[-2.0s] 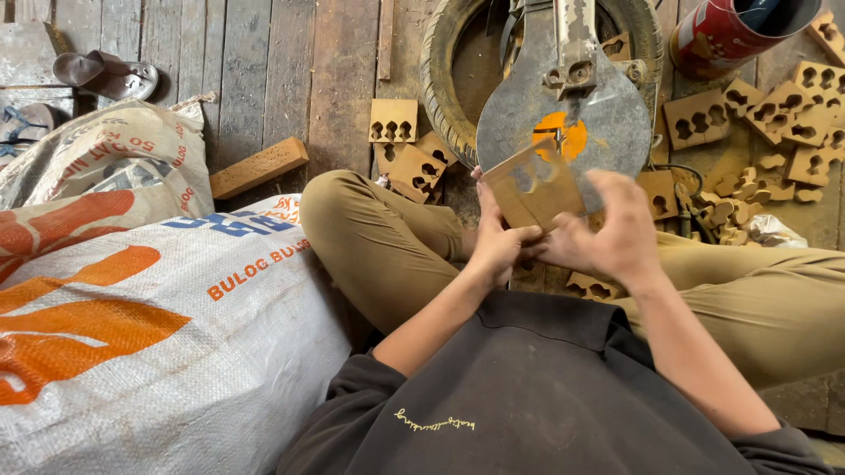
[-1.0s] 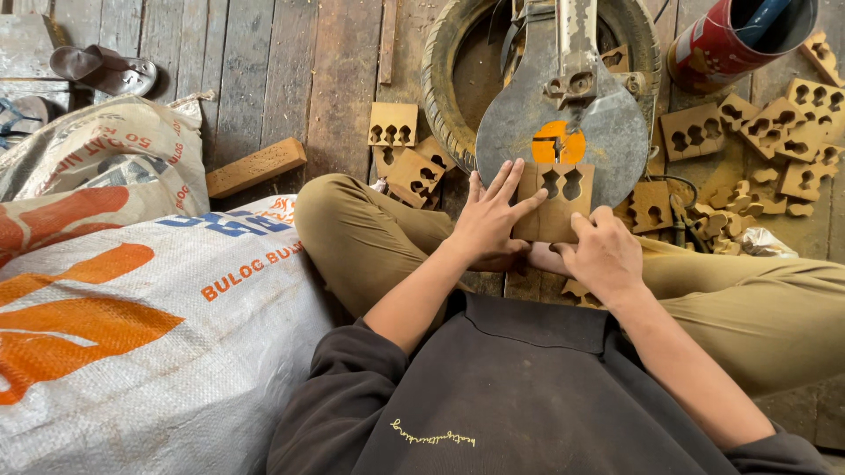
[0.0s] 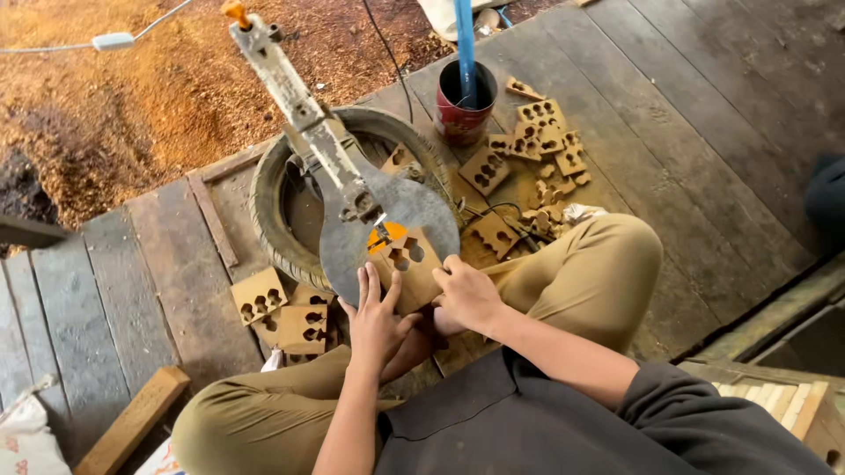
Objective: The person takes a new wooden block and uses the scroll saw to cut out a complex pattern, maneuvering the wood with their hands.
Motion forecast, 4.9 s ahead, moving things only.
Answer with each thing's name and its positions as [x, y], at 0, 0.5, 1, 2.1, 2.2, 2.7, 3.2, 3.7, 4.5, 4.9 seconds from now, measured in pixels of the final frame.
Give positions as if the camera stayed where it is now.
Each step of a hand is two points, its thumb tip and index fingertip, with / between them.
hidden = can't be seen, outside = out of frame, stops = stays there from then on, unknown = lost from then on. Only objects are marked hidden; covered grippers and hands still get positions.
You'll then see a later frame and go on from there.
square wooden block with cutouts: [408, 270] [440, 242] [436, 237] [428, 225] [425, 225] stops
left hand: [417, 320]/[398, 275] [446, 293]/[430, 248] [445, 279]/[425, 240] [428, 266]/[418, 234] [423, 267]/[414, 235] [418, 267]/[406, 235] [422, 270]/[402, 247] [425, 268]/[403, 246] [429, 267]/[407, 235] [428, 267]/[412, 230]
right hand: [438, 303]/[444, 282] [459, 281]/[472, 260] [458, 271]/[463, 252] [452, 255]/[450, 241] [452, 254]/[449, 232] [443, 256]/[440, 226] [440, 264]/[441, 234] stops

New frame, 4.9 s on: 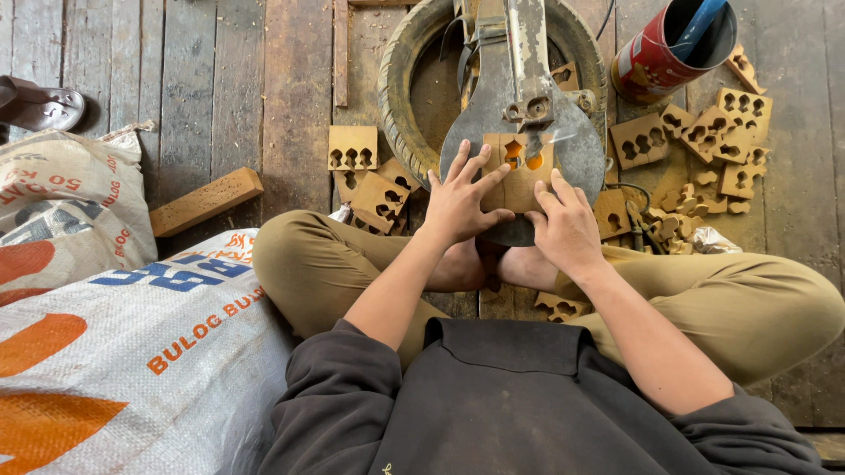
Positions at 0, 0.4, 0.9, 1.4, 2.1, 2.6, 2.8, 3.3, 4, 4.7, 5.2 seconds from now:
left hand: [514, 218]/[508, 171] [513, 218]/[508, 170] [511, 218]/[508, 170] [510, 216]/[508, 169] [500, 214]/[507, 169] [495, 209]/[508, 167] [495, 209]/[508, 166] [490, 206]/[510, 163] [482, 201]/[513, 160] [479, 189]/[516, 151] [479, 189]/[516, 149]
right hand: [529, 214]/[539, 185] [528, 214]/[539, 185] [527, 213]/[539, 185] [527, 212]/[538, 185] [525, 221]/[535, 190] [522, 218]/[533, 191] [520, 218]/[533, 190] [522, 220]/[532, 191] [509, 217]/[528, 190] [499, 213]/[522, 189] [499, 211]/[521, 187]

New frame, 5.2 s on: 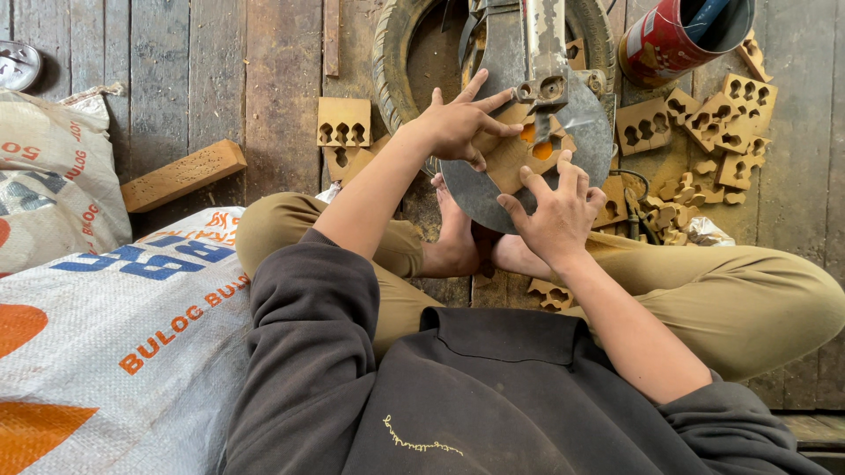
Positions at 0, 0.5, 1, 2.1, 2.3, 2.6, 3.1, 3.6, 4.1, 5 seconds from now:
left hand: [480, 172]/[521, 130] [481, 174]/[519, 129] [482, 172]/[519, 128] [485, 174]/[517, 126] [486, 181]/[512, 131] [481, 145]/[505, 141] [481, 184]/[498, 154] [500, 201]/[497, 162] [507, 199]/[501, 159] [520, 210]/[499, 159]
right hand: [501, 197]/[524, 172] [501, 195]/[524, 171] [501, 194]/[525, 168] [505, 190]/[526, 167] [514, 193]/[527, 168] [529, 197]/[531, 172] [543, 180]/[542, 185] [548, 187]/[548, 171] [551, 179]/[552, 168] [552, 177]/[554, 168]

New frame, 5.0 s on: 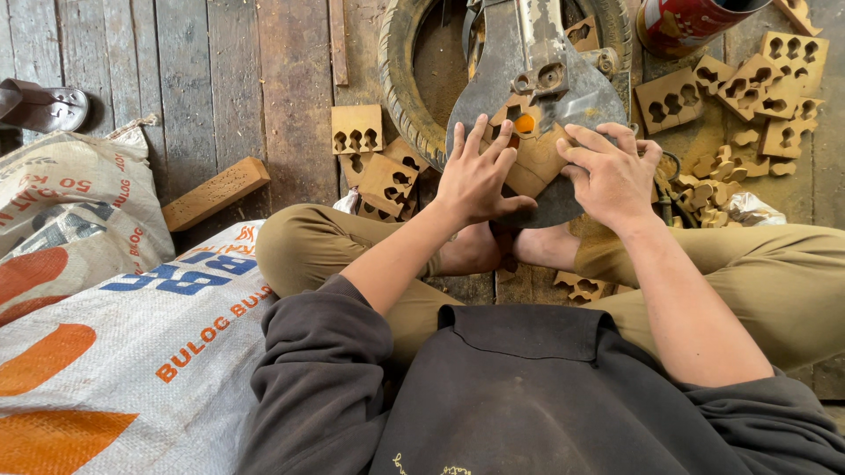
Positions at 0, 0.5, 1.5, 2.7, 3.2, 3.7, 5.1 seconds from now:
square wooden block with cutouts: [529, 148] [529, 147] [526, 135] [530, 128] [528, 127] [523, 127] [513, 131]
left hand: [534, 204]/[509, 155] [529, 202]/[511, 151] [494, 185]/[516, 127] [489, 170]/[520, 113] [487, 174]/[514, 119] [493, 175]/[512, 119] [507, 185]/[495, 145]
right hand: [566, 168]/[568, 158] [567, 169]/[568, 158] [556, 175]/[552, 171] [546, 176]/[547, 169] [551, 169]/[551, 169] [559, 164]/[551, 161] [560, 139]/[561, 151]

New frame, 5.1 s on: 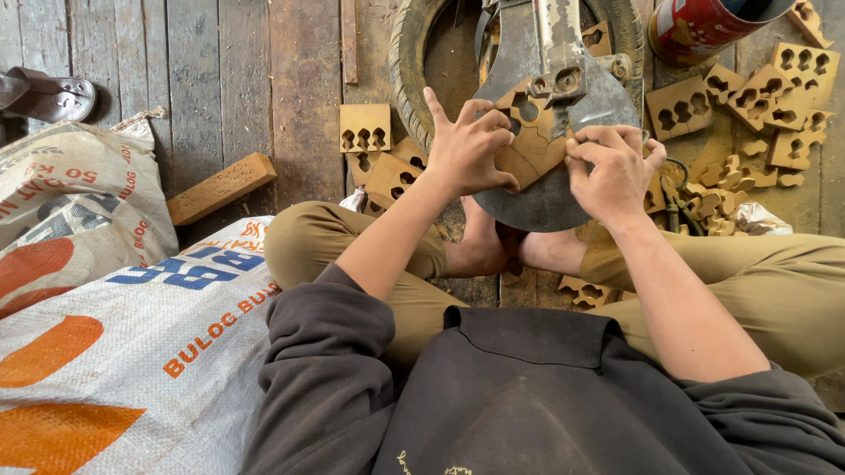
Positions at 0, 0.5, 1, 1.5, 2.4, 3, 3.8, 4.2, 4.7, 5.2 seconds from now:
square wooden block with cutouts: [524, 135] [523, 136] [524, 136] [522, 138] [518, 139] [521, 147] [530, 166] [532, 165] stops
left hand: [517, 188]/[506, 147] [517, 185]/[500, 151] [511, 157]/[501, 151] [517, 166]/[521, 118] [517, 161]/[541, 118] [522, 168]/[524, 133] [523, 179]/[520, 147] [525, 177]/[521, 147] stops
right hand: [571, 143]/[572, 155] [524, 192]/[565, 141] [525, 192]/[565, 138] [531, 191]/[561, 143] [528, 194]/[563, 150] [544, 181]/[553, 180] [508, 220]/[564, 158] [512, 221]/[561, 158] [516, 217]/[561, 153] [520, 217]/[559, 148]

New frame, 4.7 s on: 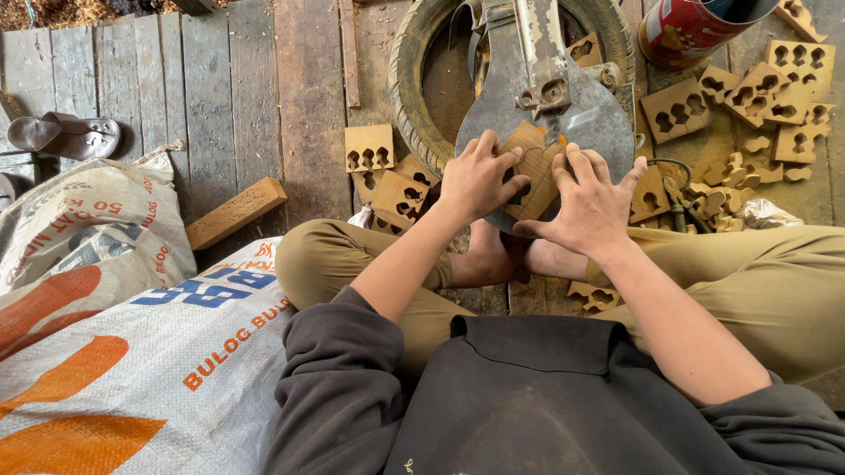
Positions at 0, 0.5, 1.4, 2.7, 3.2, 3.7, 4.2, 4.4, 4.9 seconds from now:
square wooden block with cutouts: [531, 172] [530, 169] [531, 171] [547, 169] [547, 168] [547, 167] stops
left hand: [522, 181]/[518, 156] [525, 181]/[518, 155] [500, 167]/[524, 135] [522, 196]/[519, 159] [527, 193]/[524, 152] [527, 190]/[524, 150] [521, 185]/[530, 147] [517, 178]/[529, 145] [552, 209]/[529, 137]
right hand: [517, 225]/[556, 161] [520, 225]/[554, 156] [541, 220]/[554, 154] [587, 191]/[577, 176] [593, 182]/[572, 171] [591, 181]/[573, 172] [585, 192]/[571, 174] [581, 196]/[572, 178] [577, 197]/[571, 179]

